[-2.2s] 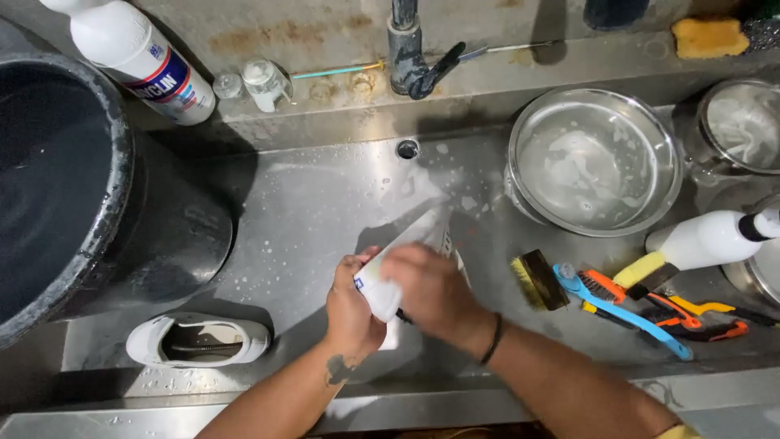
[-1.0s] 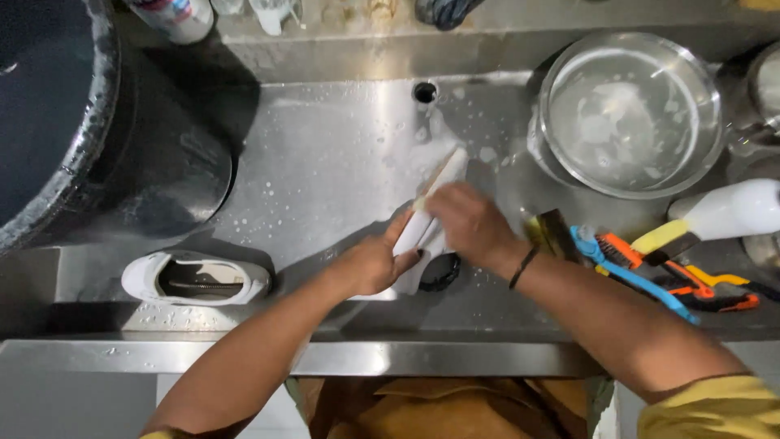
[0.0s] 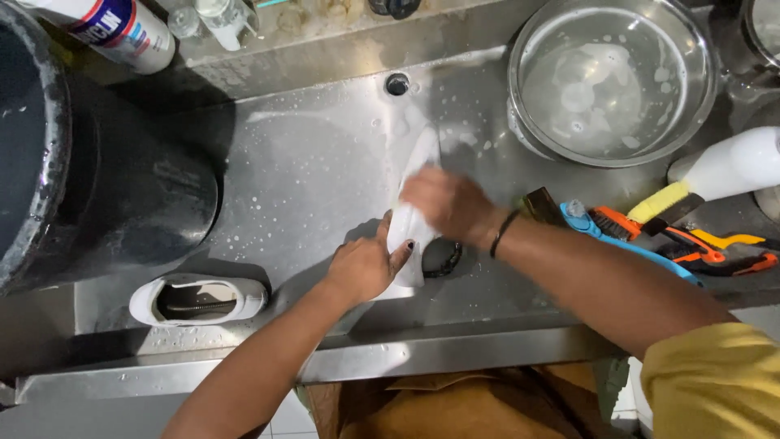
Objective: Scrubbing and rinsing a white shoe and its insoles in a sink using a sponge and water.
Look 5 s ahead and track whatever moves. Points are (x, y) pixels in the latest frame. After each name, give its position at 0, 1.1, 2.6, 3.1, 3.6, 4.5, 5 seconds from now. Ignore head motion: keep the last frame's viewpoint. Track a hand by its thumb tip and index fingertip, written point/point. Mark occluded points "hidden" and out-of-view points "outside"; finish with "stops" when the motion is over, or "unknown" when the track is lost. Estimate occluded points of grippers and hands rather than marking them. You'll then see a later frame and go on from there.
white canvas sneaker: (414, 219) (401, 250) (401, 246) (402, 248) (407, 249) stops
small yellowish sponge: hidden (407, 194) (414, 179) (403, 191) (408, 191) hidden hidden
left hand: (409, 243)/(386, 218) (391, 276)/(361, 262) (424, 251)/(372, 191) (424, 252)/(387, 220) (433, 249)/(390, 204) stops
right hand: (417, 194)/(405, 199) (418, 188)/(415, 188) (422, 182)/(410, 172) (418, 194)/(404, 187) (412, 186)/(406, 190) (407, 183)/(401, 188) (416, 171)/(412, 182)

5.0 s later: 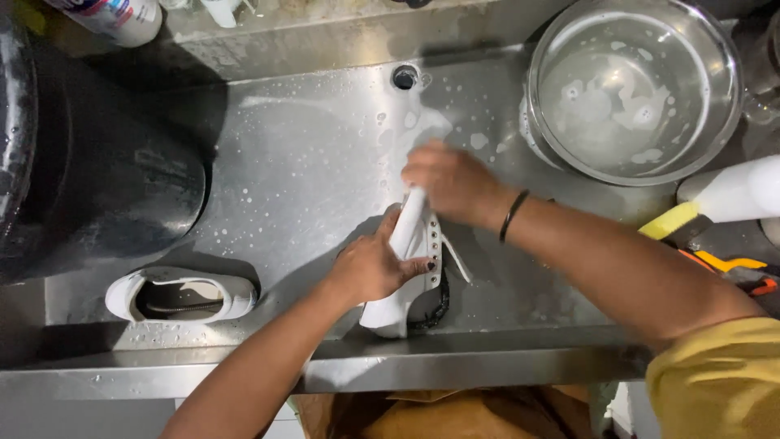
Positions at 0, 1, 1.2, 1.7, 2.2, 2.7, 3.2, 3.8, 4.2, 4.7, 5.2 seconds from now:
left hand: (438, 265)/(392, 213) (434, 261)/(393, 220) (426, 264)/(394, 239) (425, 263)/(389, 246) (429, 265)/(393, 248) (425, 265)/(391, 263) (443, 262)/(395, 219) (440, 259)/(398, 215) (430, 261)/(387, 270) (435, 256)/(397, 207) (444, 260)/(401, 209)
right hand: (418, 176)/(412, 186) (420, 211)/(414, 210) (418, 244)/(408, 247) (422, 216)/(408, 227) (418, 212)/(410, 218) (426, 181)/(420, 186) (420, 162)/(415, 169) (403, 179)/(414, 183) (395, 220)/(402, 228) (412, 180)/(404, 192) (427, 158)/(421, 174)

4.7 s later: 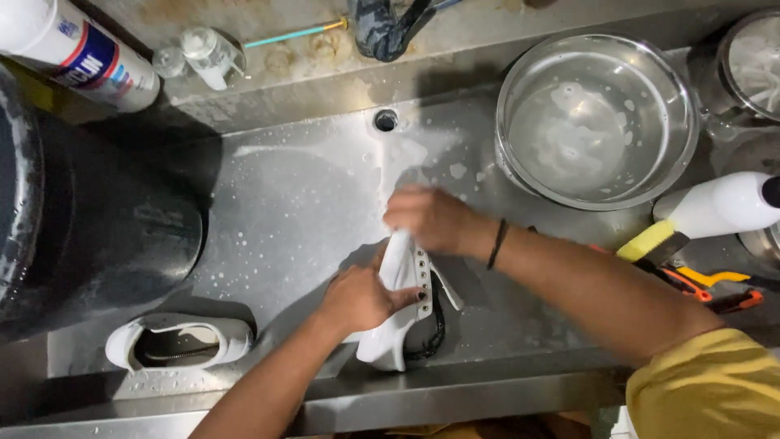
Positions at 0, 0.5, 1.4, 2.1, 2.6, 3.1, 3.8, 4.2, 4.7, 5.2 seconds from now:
white canvas sneaker: (400, 289) (403, 288) (403, 295) (426, 284) (436, 279) (436, 276) (428, 285) (426, 288) (426, 290) (438, 301)
left hand: (422, 292)/(385, 245) (429, 296)/(389, 248) (425, 278)/(380, 233) (430, 276)/(411, 210) (446, 271)/(431, 215) (454, 259)/(425, 201) (440, 278)/(415, 222) (428, 292)/(411, 236) (435, 284)/(414, 234) (442, 303)/(426, 247)
right hand: (398, 218)/(392, 230) (410, 198)/(407, 212) (529, 156)/(510, 145) (582, 222)/(496, 195) (455, 221)/(428, 240) (451, 255)/(408, 246) (418, 234)/(403, 254) (441, 240)/(425, 254) (460, 229)/(431, 239) (470, 247)/(445, 243)

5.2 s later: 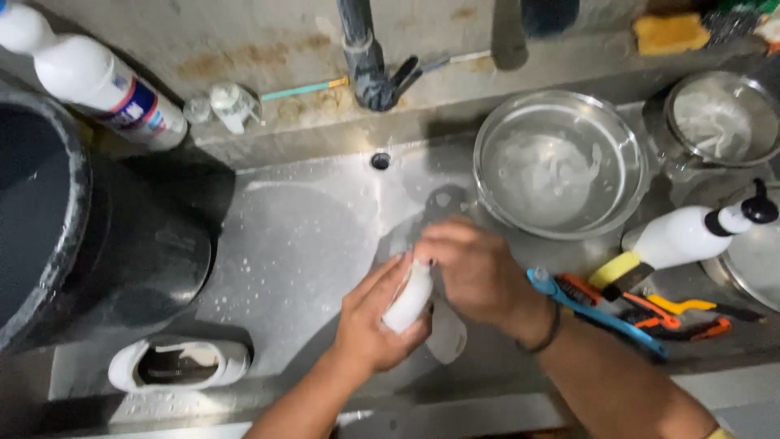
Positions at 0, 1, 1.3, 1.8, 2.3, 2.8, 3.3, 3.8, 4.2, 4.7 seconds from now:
white canvas sneaker: (417, 310) (415, 312) (412, 312) (411, 311) (407, 302) (405, 299) (405, 302) (393, 283) (382, 277) (388, 297)
left hand: (422, 313)/(405, 260) (420, 315)/(405, 268) (419, 312)/(404, 263) (420, 309)/(403, 260) (422, 298)/(407, 251) (418, 299)/(403, 257) (414, 299)/(399, 255) (402, 277)/(381, 230) (406, 280)/(375, 226) (340, 255)/(376, 220)
right hand: (439, 257)/(419, 255) (441, 253)/(416, 261) (440, 272)/(416, 275) (436, 256)/(412, 265) (429, 246)/(412, 258) (426, 237)/(409, 253) (424, 232)/(410, 258) (403, 260)/(386, 269) (388, 287)/(376, 285) (381, 274)/(372, 275)

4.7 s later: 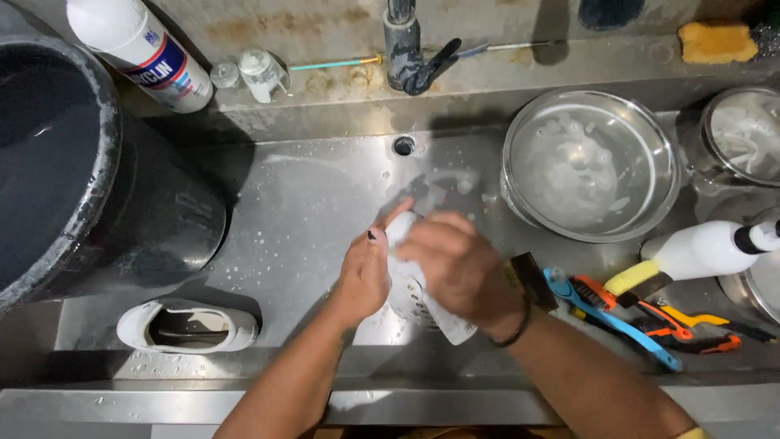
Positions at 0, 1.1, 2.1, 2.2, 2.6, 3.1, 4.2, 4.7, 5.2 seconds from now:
white canvas sneaker: (412, 278) (393, 290) (402, 275) (396, 277) (393, 273) (390, 282) (396, 275) (398, 282) (406, 275)
small yellowish sponge: hidden (568, 186) (440, 244) (427, 254) (422, 260) (415, 267) (397, 289) (386, 294) (440, 240)
left hand: (370, 230)/(406, 201) (397, 213)/(394, 228) (372, 301)/(366, 273) (375, 303)/(356, 282) (376, 288)/(372, 290) (370, 293)/(372, 263) (387, 304)/(395, 278) (387, 310)/(380, 322) (390, 302)/(390, 277)
right hand: (409, 254)/(399, 254) (568, 179)/(555, 177) (442, 244)/(434, 236) (432, 256)/(421, 258) (408, 279)/(394, 282) (427, 271)/(417, 273) (398, 271)/(385, 279) (392, 276)/(380, 285) (448, 229)/(445, 243)

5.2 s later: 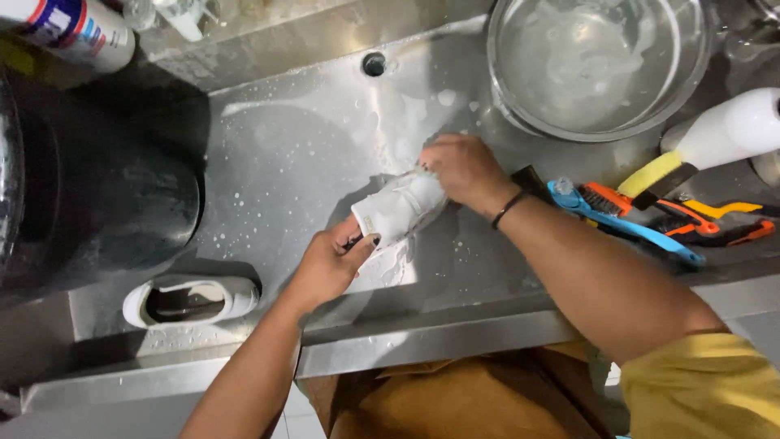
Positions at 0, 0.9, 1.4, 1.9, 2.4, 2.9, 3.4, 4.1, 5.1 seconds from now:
white canvas sneaker: (390, 213) (403, 219) (384, 220) (385, 227) (374, 224) (366, 226) (362, 225) (357, 229) (364, 227)
small yellowish sponge: (425, 168) hidden hidden (445, 181) hidden hidden hidden hidden (427, 199)
left hand: (377, 244)/(375, 218) (416, 208)/(419, 203) (434, 208)/(402, 163) (428, 215)/(404, 178) (414, 218)/(398, 181) (419, 225)/(380, 168) (407, 228)/(376, 158) (415, 228)/(378, 163) (413, 222)/(414, 191)
right hand: (432, 154)/(432, 170) (442, 205)/(454, 215) (478, 123)/(462, 117) (453, 170)/(443, 185) (438, 171)/(430, 179) (420, 164)/(425, 184) (415, 196)/(410, 215) (401, 189)/(400, 204) (430, 184)/(429, 199)

